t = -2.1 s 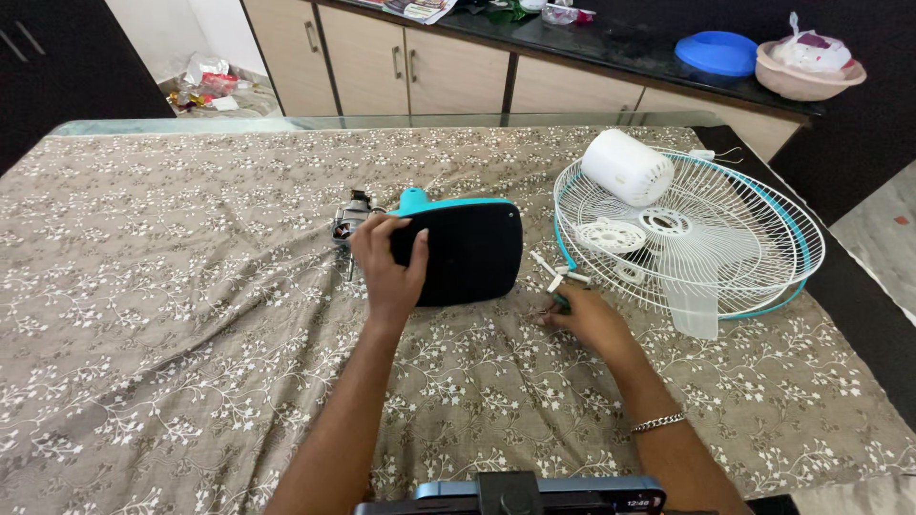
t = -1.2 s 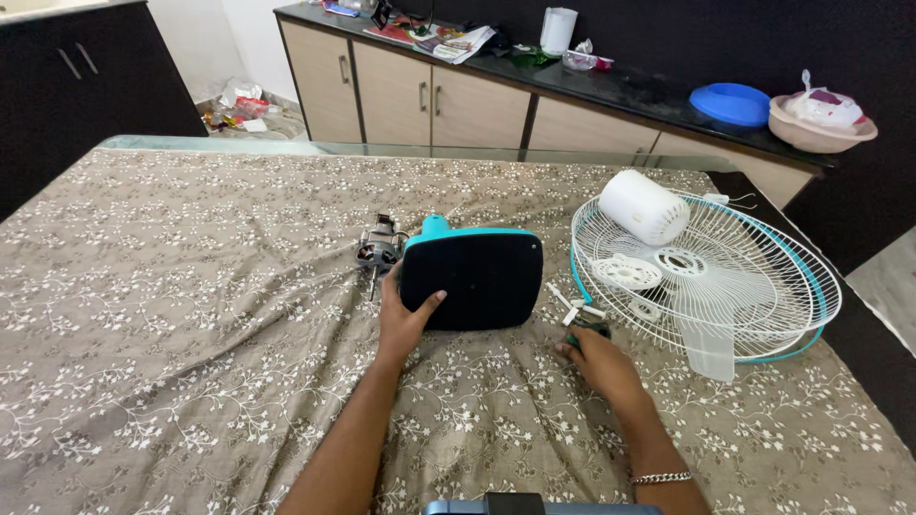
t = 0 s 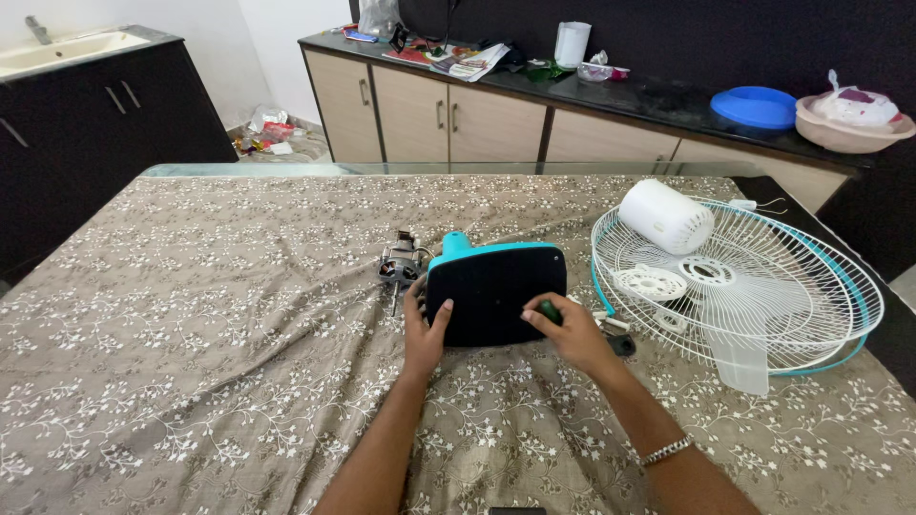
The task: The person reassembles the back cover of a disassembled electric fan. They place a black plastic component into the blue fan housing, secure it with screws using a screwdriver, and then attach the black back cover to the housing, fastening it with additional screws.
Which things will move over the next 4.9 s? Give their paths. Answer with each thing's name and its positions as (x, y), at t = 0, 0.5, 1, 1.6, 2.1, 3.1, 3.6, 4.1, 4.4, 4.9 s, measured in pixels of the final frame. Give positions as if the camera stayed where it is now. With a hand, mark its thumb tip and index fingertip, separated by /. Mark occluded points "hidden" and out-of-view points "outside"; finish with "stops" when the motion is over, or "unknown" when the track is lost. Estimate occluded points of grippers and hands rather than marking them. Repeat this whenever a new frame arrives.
green-handled screwdriver: (550, 310) (470, 273) (469, 280) (497, 271) (505, 294) (481, 364) stops
left hand: (449, 303)/(426, 278) (438, 282)/(435, 256) (433, 282)/(438, 261) (448, 283)/(440, 267) (443, 283)/(444, 269) (448, 278)/(433, 264) (447, 282)/(437, 266) (448, 282)/(447, 264) (447, 279)/(443, 268) (450, 280)/(441, 270)
right hand: (528, 315)/(527, 316) (451, 278)/(449, 276) (447, 278)/(446, 276) (476, 267)/(477, 271) (486, 288)/(477, 293) (465, 366)/(468, 357) (463, 369)/(471, 361) stops

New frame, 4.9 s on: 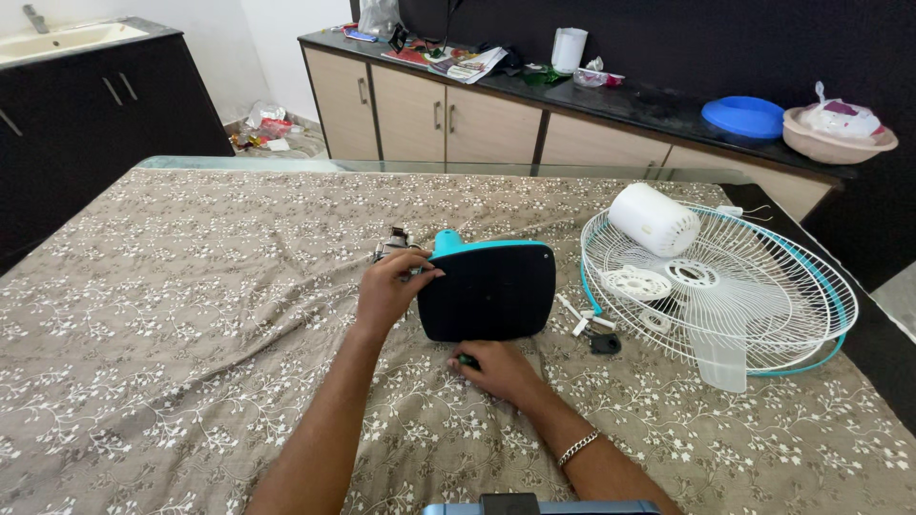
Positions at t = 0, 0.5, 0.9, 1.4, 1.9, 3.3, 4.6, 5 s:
green-handled screwdriver: (467, 359) (485, 346) (491, 319) (458, 292) (451, 301) (430, 278) stops
right hand: (448, 366)/(455, 357) (474, 340)/(473, 329) (486, 327)/(493, 318) (451, 302)/(458, 287) (452, 308)/(447, 297) (437, 311)/(415, 299) (435, 306)/(415, 286) (442, 307)/(416, 298)

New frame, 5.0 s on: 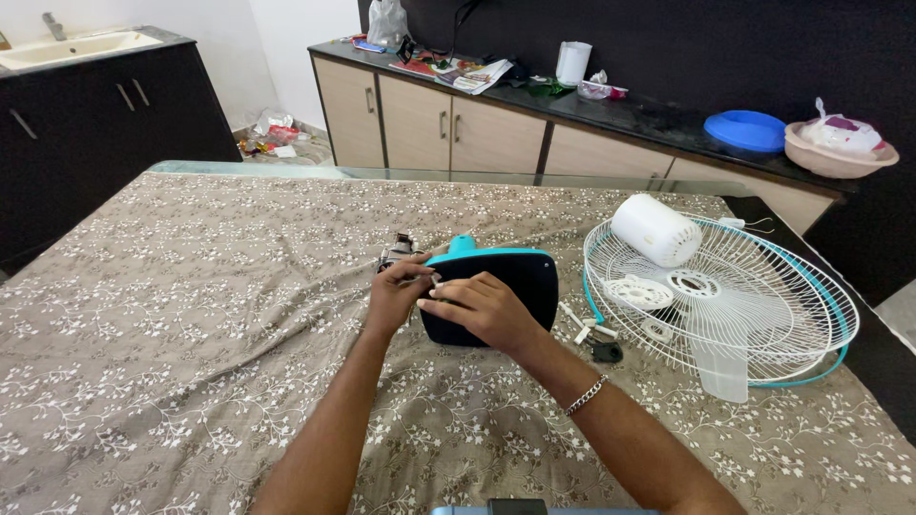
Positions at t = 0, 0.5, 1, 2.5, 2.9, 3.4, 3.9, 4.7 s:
green-handled screwdriver: (437, 285) (438, 289) (440, 283) hidden (438, 279) (442, 283) (455, 286) (508, 314)
right hand: (447, 312)/(422, 302) (438, 327)/(417, 320) (447, 314)/(430, 301) (452, 304)/(432, 285) (446, 310)/(427, 301) (456, 310)/(434, 293) (467, 302)/(465, 289) (506, 314)/(507, 301)

